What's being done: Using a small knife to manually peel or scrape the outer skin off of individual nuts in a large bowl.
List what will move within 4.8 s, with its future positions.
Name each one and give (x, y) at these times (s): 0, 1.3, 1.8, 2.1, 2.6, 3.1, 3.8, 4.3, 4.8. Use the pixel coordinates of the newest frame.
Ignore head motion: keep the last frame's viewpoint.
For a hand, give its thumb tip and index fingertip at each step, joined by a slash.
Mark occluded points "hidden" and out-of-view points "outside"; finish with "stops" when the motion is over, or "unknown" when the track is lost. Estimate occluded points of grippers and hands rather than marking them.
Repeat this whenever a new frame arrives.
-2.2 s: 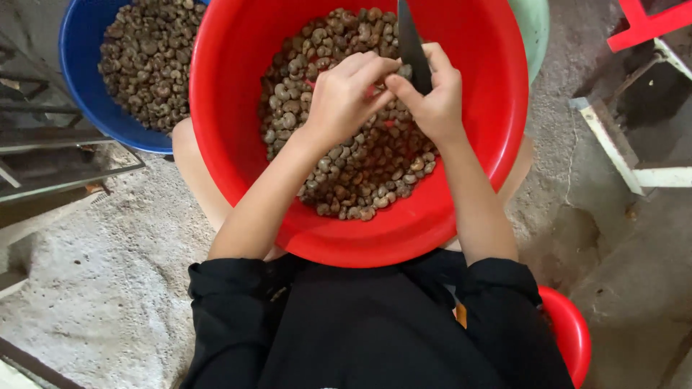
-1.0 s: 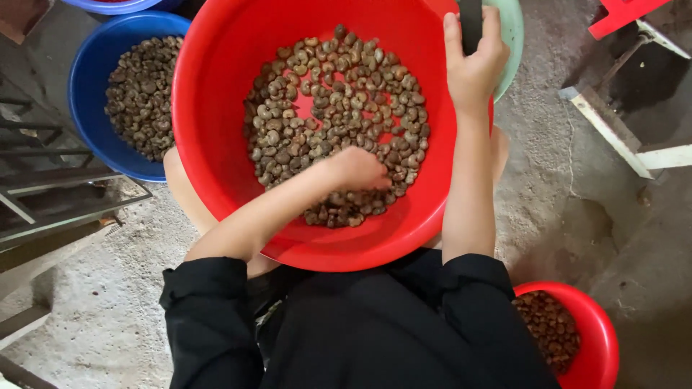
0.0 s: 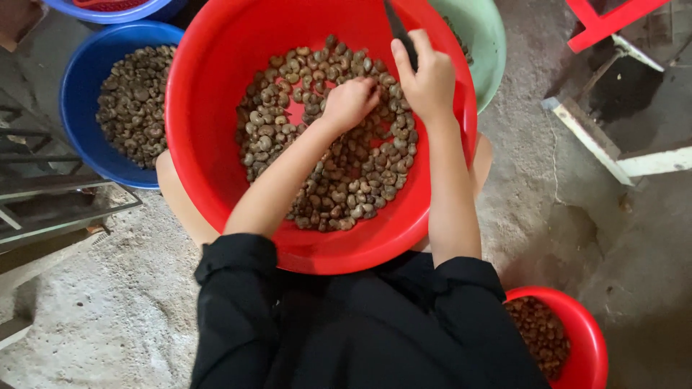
small dark-bladed knife: (403, 41) (356, 69) (357, 78) (372, 54) (379, 60) (366, 74) (359, 82) (366, 66) (374, 58)
grey-brown cashew nut: hidden (301, 54) (315, 65) (357, 81) (361, 90) (334, 67) (333, 84) (352, 92) (339, 75)
left hand: (376, 93)/(370, 93) (297, 65)/(299, 50) (312, 75)/(307, 57) (344, 91)/(339, 70) (347, 101)/(356, 86) (328, 80)/(340, 74) (328, 97)/(327, 83) (341, 97)/(339, 81) (341, 90)/(337, 74)
right hand: (396, 44)/(402, 46) (365, 75)/(368, 81) (362, 82)/(367, 90) (374, 69)/(376, 77) (368, 78)/(363, 78) (368, 82)/(368, 80) (363, 87)/(369, 84) (359, 89)/(360, 82) (376, 73)/(370, 78)

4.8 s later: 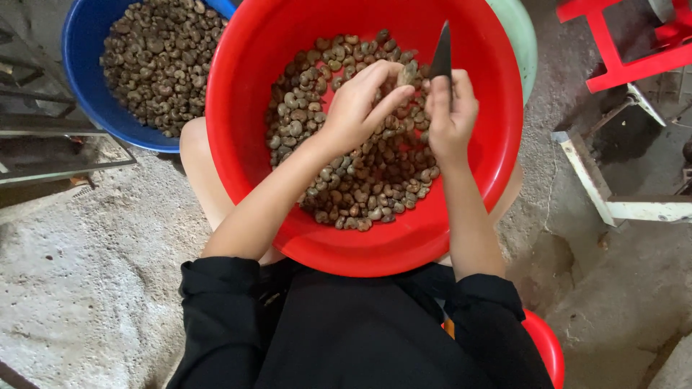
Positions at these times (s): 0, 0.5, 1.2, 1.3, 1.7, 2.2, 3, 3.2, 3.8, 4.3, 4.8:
small dark-bladed knife: (442, 65) (424, 72) (426, 71) (460, 68) (550, 62) (500, 61) (463, 58) (443, 66) (439, 60) (427, 58) (411, 66)
grey-brown cashew nut: hidden hidden hidden hidden hidden hidden hidden (409, 97) (420, 77) (435, 79) (415, 87)
left hand: (407, 92)/(404, 74) (396, 85)/(393, 90) (404, 104)/(405, 84) (399, 111)/(386, 89) (321, 156)/(315, 138) (388, 109)/(379, 114) (390, 142)/(383, 142) (402, 109)/(401, 90) (416, 95)/(425, 73) (412, 91)/(418, 72) (412, 94)/(408, 88)
right hand: (442, 81)/(431, 84) (432, 79)/(434, 87) (405, 92)/(412, 78) (435, 78)/(443, 70) (533, 50)/(549, 46) (482, 49)/(497, 33) (446, 62)/(454, 62) (427, 77)/(427, 74) (431, 80)/(421, 72) (412, 78)/(419, 81) (401, 90)/(415, 75)

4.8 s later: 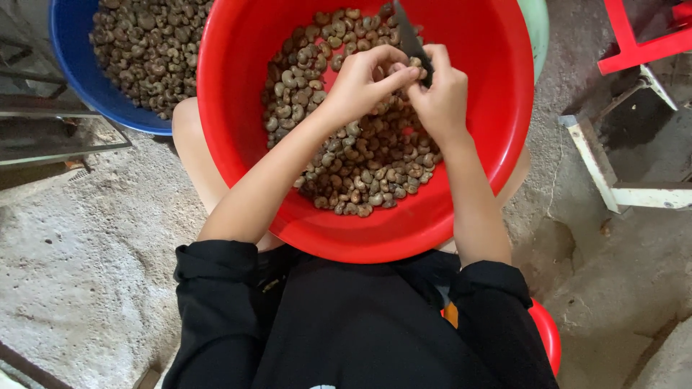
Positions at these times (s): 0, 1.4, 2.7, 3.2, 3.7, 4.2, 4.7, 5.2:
small dark-bladed knife: (413, 45) (439, 43) (434, 57) (453, 50) (428, 50) (438, 47) (568, 36) (466, 26)
grey-brown cashew nut: (416, 68) (402, 41) (411, 73) (424, 74) (399, 38) (416, 69) hidden hidden
left hand: (414, 76)/(410, 69) (403, 56)/(402, 61) (403, 83)/(394, 70) (412, 73)/(420, 79) (394, 52)/(402, 49) (405, 83)/(412, 71) (344, 101)/(343, 103) (369, 107)/(361, 94)
right hand: (402, 72)/(417, 55) (443, 56)/(436, 52) (410, 77)/(418, 71) (434, 75)/(436, 62) (437, 55)/(439, 56) (440, 57)/(441, 58) (542, 30)/(551, 29) (459, 36)/(454, 42)

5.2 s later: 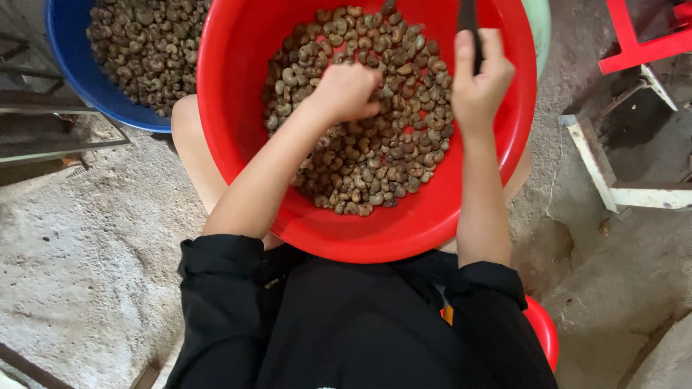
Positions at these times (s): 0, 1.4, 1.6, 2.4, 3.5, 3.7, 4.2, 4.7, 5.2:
small dark-bladed knife: (468, 24) (436, 51) (449, 45) (448, 47) (440, 58) (440, 79) (450, 72) (429, 66) (443, 65)
grey-brown cashew nut: hidden (395, 26) (408, 39) (426, 66) (419, 65) (415, 85) (406, 59) (401, 55) (418, 83)
left hand: (369, 104)/(361, 91) (393, 40)/(385, 34) (401, 52)/(392, 42) (410, 67)/(414, 73) (409, 76)/(395, 93) (400, 96)/(387, 96) (411, 75)/(409, 58) (404, 66)/(401, 70) (416, 98)/(413, 90)
right hand: (461, 34)/(456, 39) (448, 62)/(453, 60) (457, 59)/(459, 59) (431, 73)/(427, 60) (445, 69)/(444, 68) (421, 97)/(426, 74) (435, 81)/(442, 87) (427, 74)/(427, 69) (427, 86)/(436, 61)

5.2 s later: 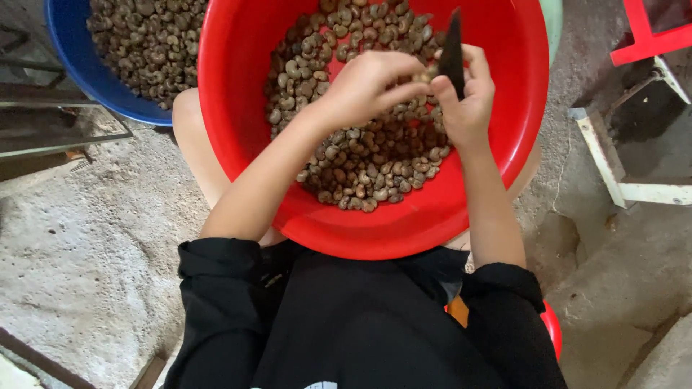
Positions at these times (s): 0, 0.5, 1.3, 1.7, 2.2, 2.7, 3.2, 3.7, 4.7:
small dark-bladed knife: (452, 57) (605, 38) (445, 39) (430, 46) (439, 39) (441, 41) (456, 41) (452, 49) (455, 47)
grey-brown cashew nut: hidden hidden (413, 62) (405, 28) (409, 22) (417, 36) (434, 62) (421, 41) (434, 57)
left hand: (423, 91)/(420, 83) (317, 74)/(303, 69) (408, 70)/(397, 64) (394, 43)/(396, 27) (397, 35)/(399, 24) (405, 51)/(405, 35) (417, 76)/(424, 64) (414, 59)/(416, 32) (427, 71)/(438, 48)
right hand: (435, 79)/(445, 52) (579, 19)/(614, 18) (423, 62)/(425, 56) (435, 59)/(435, 55) (449, 48)/(450, 56) (452, 52)/(454, 68) (451, 61)/(439, 66) (446, 62)/(443, 71) (440, 69)/(432, 60)

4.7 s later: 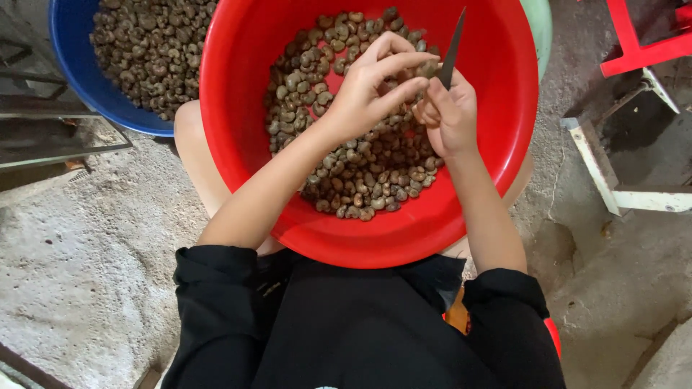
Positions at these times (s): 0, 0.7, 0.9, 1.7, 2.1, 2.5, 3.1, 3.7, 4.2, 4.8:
small dark-bladed knife: (450, 59) (443, 49) (442, 61) (430, 67) (441, 53) (597, 61) (439, 51) (430, 62) (430, 71) (459, 53)
grey-brown cashew nut: (429, 69) (425, 71) (423, 70) (406, 52) (422, 82) hidden hidden hidden hidden hidden
grey-brown cashew nut: hidden hidden hidden hidden hidden hidden (403, 64) (408, 47) (408, 56) (427, 63)
left hand: (423, 82)/(433, 61) (419, 84)/(422, 58) (417, 82)/(421, 58) (407, 65)/(407, 43) (417, 90)/(420, 75) (348, 114)/(342, 116) (402, 73)/(401, 76) (404, 54)/(414, 56) (405, 66)/(407, 65) (422, 79)/(427, 59)
right hand: (436, 80)/(427, 72) (436, 73)/(432, 68) (425, 85)/(417, 73) (433, 75)/(434, 80) (431, 72)/(429, 79) (576, 51)/(607, 41) (443, 69)/(438, 67) (438, 76)/(436, 68) (435, 78)/(435, 83) (441, 73)/(438, 62)

